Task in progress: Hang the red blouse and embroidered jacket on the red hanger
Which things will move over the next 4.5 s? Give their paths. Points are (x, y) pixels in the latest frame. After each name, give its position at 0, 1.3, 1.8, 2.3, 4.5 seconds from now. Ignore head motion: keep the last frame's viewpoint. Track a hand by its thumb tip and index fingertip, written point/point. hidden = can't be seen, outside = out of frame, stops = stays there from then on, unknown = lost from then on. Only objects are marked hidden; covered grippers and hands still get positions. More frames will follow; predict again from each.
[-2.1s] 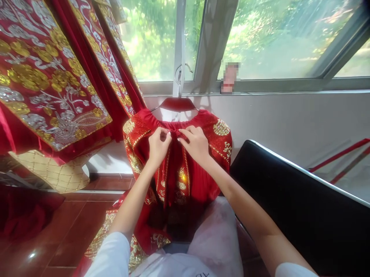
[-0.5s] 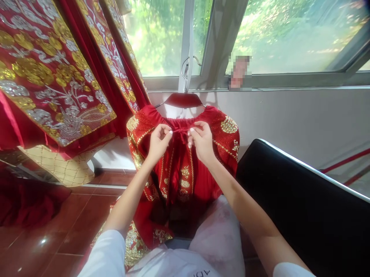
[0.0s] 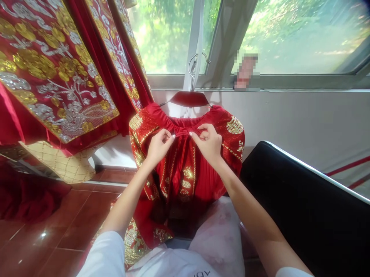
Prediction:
red blouse with drawstring: (185, 164) (184, 158) (188, 152) stops
red jacket with gold embroidery: (138, 235) (138, 235) (125, 228) (138, 210) (205, 185)
left hand: (174, 137)/(170, 140) (154, 141)/(154, 145) unknown
right hand: (192, 133)/(199, 131) (206, 142)/(206, 133) (141, 257)/(133, 216) (142, 229)/(150, 190) (264, 147)/(236, 147)

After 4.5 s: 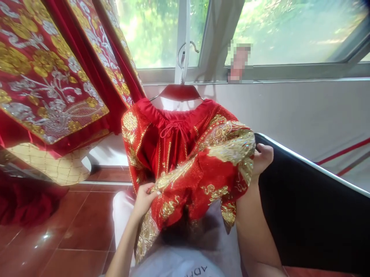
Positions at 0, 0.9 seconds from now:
red jacket with gold embroidery: (197, 181) (161, 201)
left hand: (161, 191)/(161, 193) (141, 192)/(135, 201)
right hand: (255, 139)/(228, 141) (187, 168)/(184, 165)

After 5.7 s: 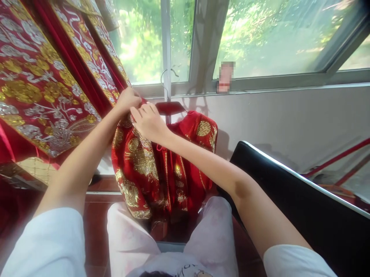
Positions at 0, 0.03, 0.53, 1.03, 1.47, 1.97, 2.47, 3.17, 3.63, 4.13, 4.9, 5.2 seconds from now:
left hand: (137, 102)/(142, 108) (140, 101)/(143, 106) (156, 103)/(157, 107) (166, 101)/(166, 110) (166, 93)/(172, 103) (166, 104)/(173, 105) (167, 109)/(173, 111) (164, 113)/(168, 111) (164, 112)/(170, 111) (164, 112)/(169, 114) (162, 112)/(170, 115) (161, 115)/(172, 116)
right hand: (136, 119)/(131, 110) (137, 118)/(134, 107) (174, 96)/(172, 106) (167, 113)/(166, 111) (168, 118)/(167, 114) (174, 113)/(178, 112) (170, 110)/(177, 112) (169, 107)/(171, 107) (168, 103)/(173, 112) (171, 118)/(170, 117) (167, 98)/(170, 112) unknown

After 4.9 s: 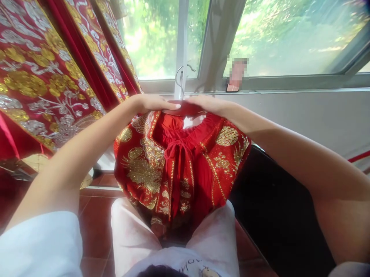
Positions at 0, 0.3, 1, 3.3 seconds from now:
left hand: (174, 111)/(180, 114) (173, 114)/(183, 115) (176, 115)/(185, 113) (179, 110)/(181, 93)

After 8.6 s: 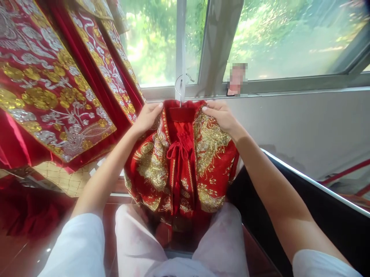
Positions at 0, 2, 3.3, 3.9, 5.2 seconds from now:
red jacket with gold embroidery: (182, 158) (170, 157) (182, 163) (177, 161) (182, 157)
left hand: (167, 102)/(171, 113) (197, 181)/(191, 178) (152, 120)/(148, 127) (146, 120)/(138, 131) (172, 186)/(158, 178)
right hand: (199, 107)/(191, 109) (191, 166)/(188, 166) (210, 126)/(209, 131) (221, 127)/(220, 136) (205, 182)/(205, 184)

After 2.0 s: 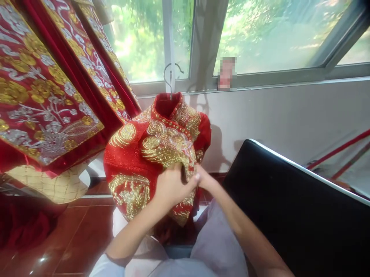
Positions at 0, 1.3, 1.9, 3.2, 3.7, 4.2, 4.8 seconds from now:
red jacket with gold embroidery: (162, 154) (175, 160) (170, 158) (176, 154) (179, 156) stops
left hand: (190, 177)/(185, 174) (141, 116)/(138, 124) (135, 116)/(128, 129) (167, 184)/(152, 177) (161, 190)/(163, 188) (188, 198)/(186, 193) (148, 182)/(154, 183)
right hand: (184, 162)/(181, 163) (201, 120)/(200, 126) (212, 121)/(212, 131) (199, 178)/(200, 179) (190, 178)/(192, 183) (172, 183)/(175, 186) (193, 210)/(194, 210)

